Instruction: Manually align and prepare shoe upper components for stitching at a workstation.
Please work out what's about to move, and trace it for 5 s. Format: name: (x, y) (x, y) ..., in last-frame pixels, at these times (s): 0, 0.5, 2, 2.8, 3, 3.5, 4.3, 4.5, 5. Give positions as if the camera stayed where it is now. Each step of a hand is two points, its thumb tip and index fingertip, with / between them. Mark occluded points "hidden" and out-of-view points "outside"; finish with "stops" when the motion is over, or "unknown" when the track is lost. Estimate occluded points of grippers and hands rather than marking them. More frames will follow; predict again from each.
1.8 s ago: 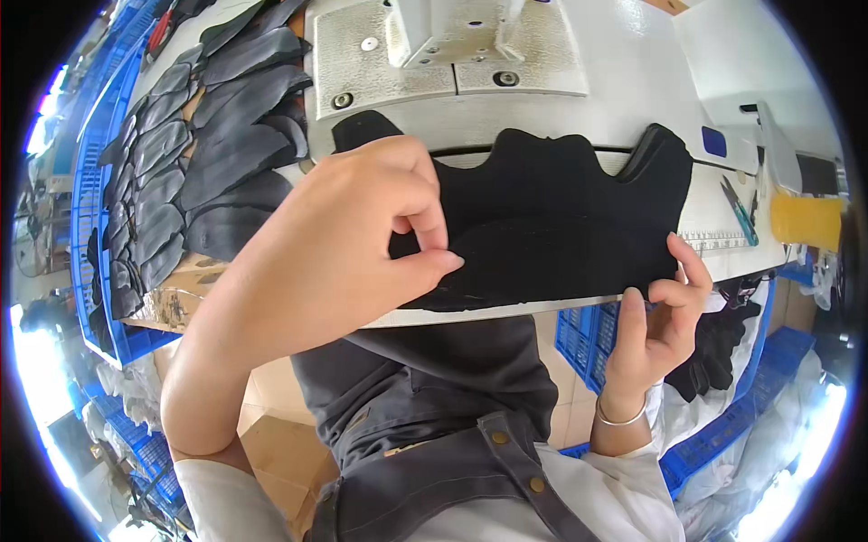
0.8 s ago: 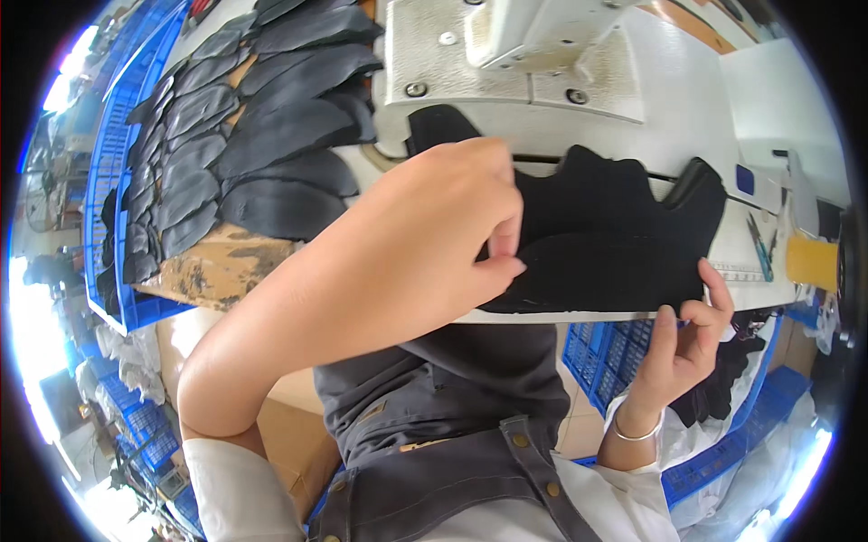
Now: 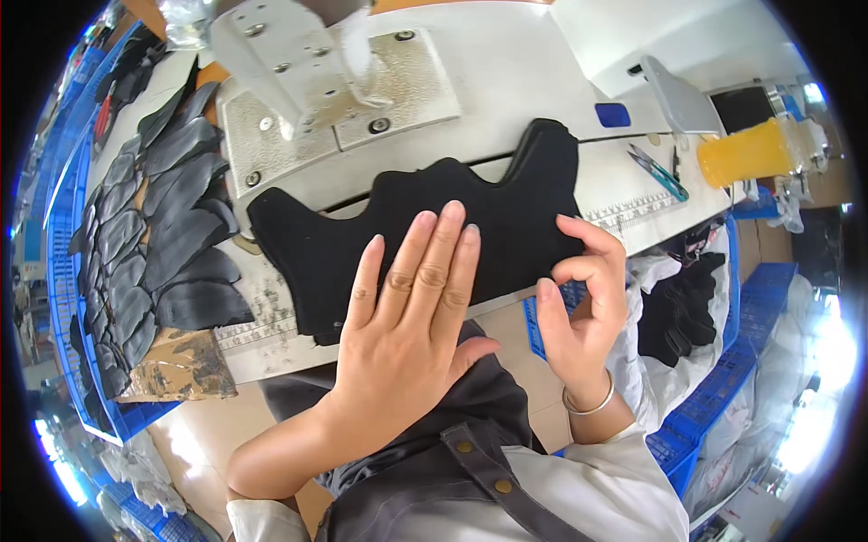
left hand: (485, 346)/(462, 232) (474, 334)/(467, 233) (475, 330)/(477, 233) (308, 294)/(308, 236) (323, 301)/(322, 229) stops
right hand: (539, 282)/(556, 283) (551, 268)/(563, 267) (479, 317)/(485, 232) (425, 349)/(387, 293) (412, 351)/(379, 300) (410, 352)/(379, 304) (403, 348)/(364, 314) (404, 352)/(366, 326) (399, 340)/(370, 316)

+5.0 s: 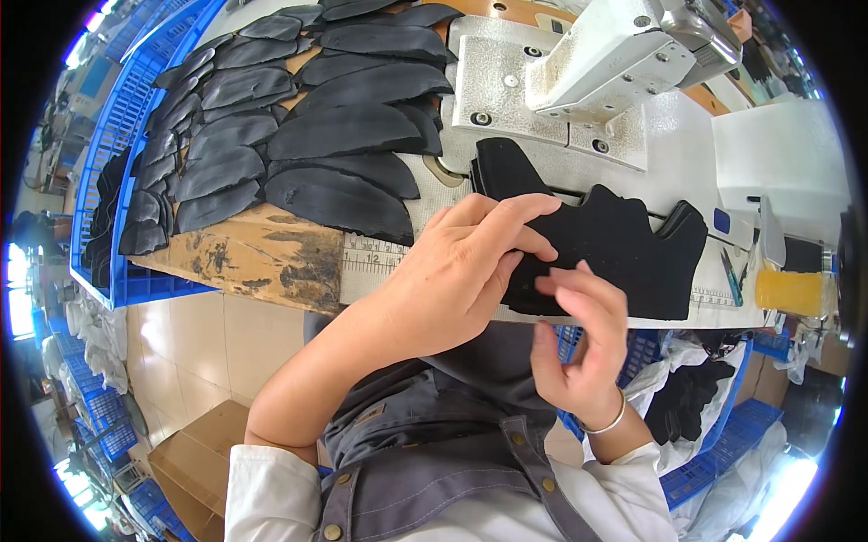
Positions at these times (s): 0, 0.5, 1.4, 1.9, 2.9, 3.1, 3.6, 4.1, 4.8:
black fabric shoe upper panel: (601, 248) (601, 248) (601, 248) (601, 248) (601, 248) (601, 248) (601, 248) (601, 248) (588, 230)
left hand: (497, 259)/(554, 200) (498, 259)/(553, 201) (496, 261)/(549, 201) (497, 261)/(551, 200) (354, 362)/(523, 348) (406, 410)/(492, 406) (428, 371)/(422, 401) (455, 377)/(437, 394) (521, 389)/(535, 311)
right hand: (542, 323)/(557, 292) (545, 339)/(566, 301) (574, 350)/(587, 315) (540, 328)/(555, 289) (519, 412)/(501, 401) (540, 431)/(536, 435) (659, 312)/(672, 281) (614, 314)/(640, 261) (651, 287)/(654, 233)

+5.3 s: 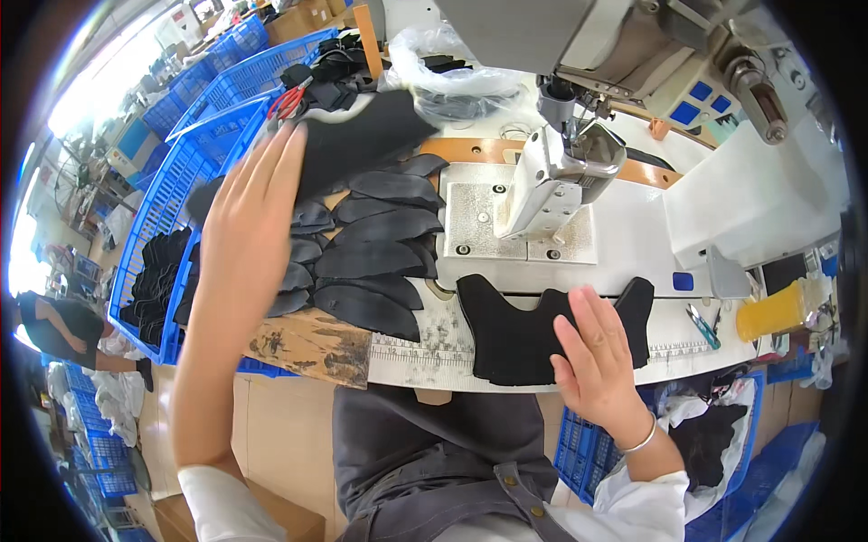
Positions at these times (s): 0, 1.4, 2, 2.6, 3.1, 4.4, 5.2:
black fabric shoe upper panel: (332, 152) (523, 152) (497, 152) stops
dark curved reinforcement piece: hidden hidden hidden (411, 160) (308, 131) (572, 354) (569, 354)
left hand: (284, 193)/(306, 130) (444, 163)/(426, 145) (409, 206)/(432, 189) (395, 174)/(403, 141) (306, 118)/(305, 102) (541, 367)/(521, 352) (541, 366)/(524, 346)
right hand: (562, 355)/(555, 317) (595, 209)/(588, 189) (611, 236)/(604, 212) (434, 248)/(417, 219) (418, 210)/(411, 164) (585, 372)/(589, 339) (586, 371)/(588, 339)

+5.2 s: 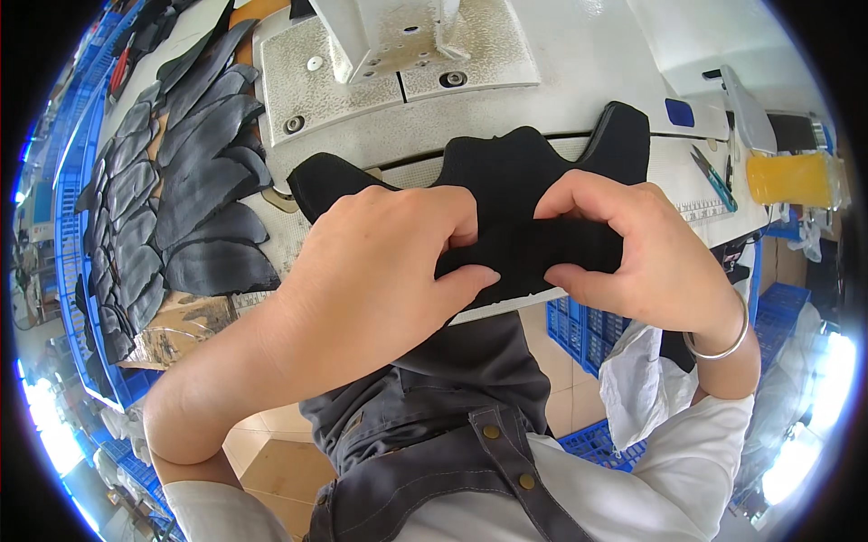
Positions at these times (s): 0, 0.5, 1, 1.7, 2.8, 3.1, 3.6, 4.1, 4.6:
black fabric shoe upper panel: (499, 192) (499, 192) (499, 192) (499, 192) (499, 192) (499, 192) (499, 192) (484, 218) outside
dark curved reinforcement piece: (522, 253) (522, 253) (518, 257) (518, 258) (550, 240) (551, 237) (539, 246) (505, 290) hidden
left hand: (479, 277)/(439, 253) (479, 278)/(441, 251) (451, 277)/(409, 260) (422, 304)/(425, 248) (494, 304)/(531, 246) (496, 298)/(530, 247) (505, 296)/(546, 240) (395, 316)/(404, 217) outside
right hand: (559, 274)/(552, 218) (562, 280)/(553, 225) (557, 285)/(560, 219) (551, 283)/(556, 218) (603, 252)/(629, 244) (602, 252)/(629, 244) (578, 283)/(570, 198) (592, 311)/(606, 228) (543, 252)/(521, 198)

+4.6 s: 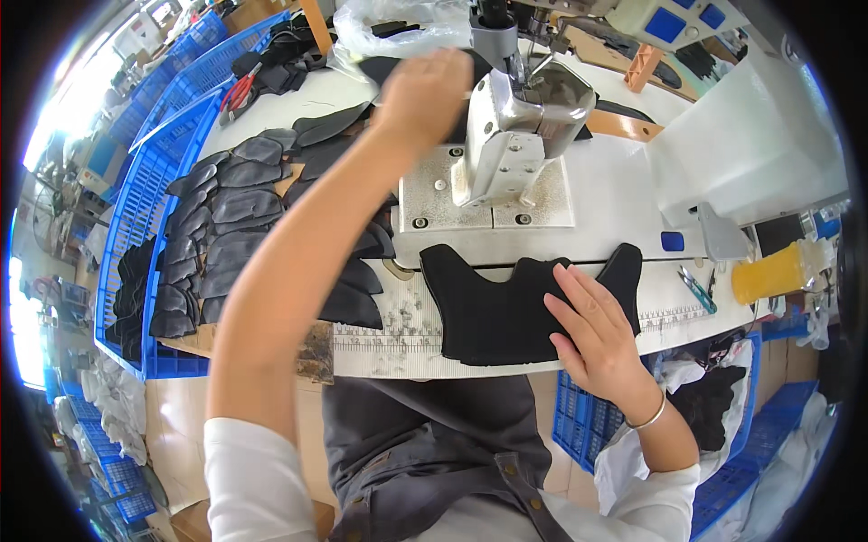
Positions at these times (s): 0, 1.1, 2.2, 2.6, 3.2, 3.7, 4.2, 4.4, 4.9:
black fabric shoe upper panel: (441, 88) (446, 118) stops
dark curved reinforcement piece: hidden (281, 106) (286, 90) (268, 76) (304, 61) (291, 68) (238, 70) (240, 85) (353, 262)
dark curved reinforcement piece: hidden (276, 104) (286, 93) (267, 79) (301, 67) (290, 73) (236, 75) (222, 116) (298, 280)
left hand: (440, 97)/(453, 70) (249, 90)/(252, 92) (272, 61)/(259, 60) (263, 54)/(249, 48) (315, 59)/(297, 54) (302, 54)/(282, 56) (236, 45)/(219, 56) (232, 88)/(214, 83) (287, 257)/(258, 244)
right hand: (561, 337)/(552, 299) (576, 346)/(566, 317) (337, 138)/(336, 124) (334, 134)/(336, 117) (308, 77)/(331, 48) (306, 141)/(304, 140) (312, 135)/(309, 121) (282, 119)/(283, 76) (384, 254)/(392, 254)

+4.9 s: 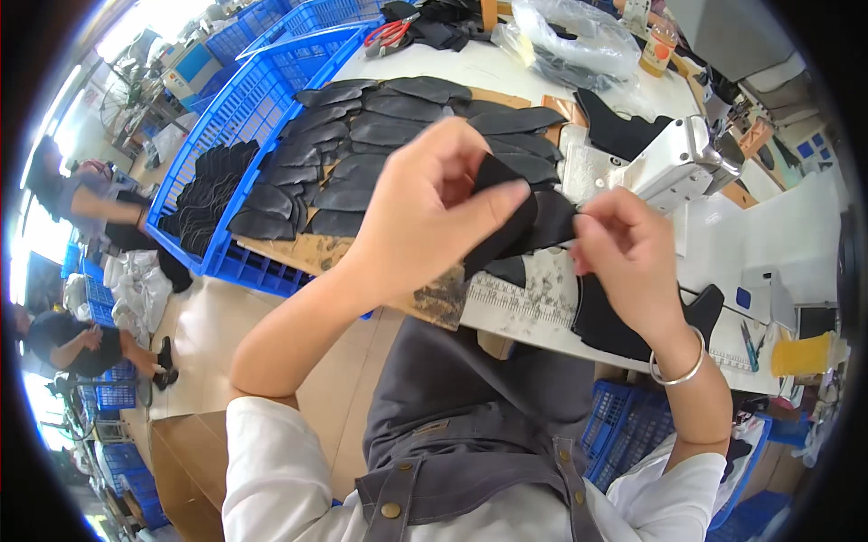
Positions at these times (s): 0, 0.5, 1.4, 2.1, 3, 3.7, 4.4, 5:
dark curved reinforcement piece: (545, 221) (685, 321) (572, 389) (653, 341) (647, 345) (647, 342) (644, 340) (640, 347)
dark curved reinforcement piece: (498, 217) (389, 271) (419, 291) stops
left hand: (504, 191)/(474, 167) (436, 290)/(430, 280) (562, 350)/(571, 376) (637, 336)/(625, 323) (622, 349)/(633, 311) (626, 348)/(629, 311) (611, 338)/(592, 323) (606, 349)/(592, 326)
right hand: (580, 223)/(583, 226) (740, 323)/(731, 308) (549, 426)/(563, 405) (661, 360)/(667, 350) (656, 365)/(675, 343) (648, 367)/(669, 338) stops

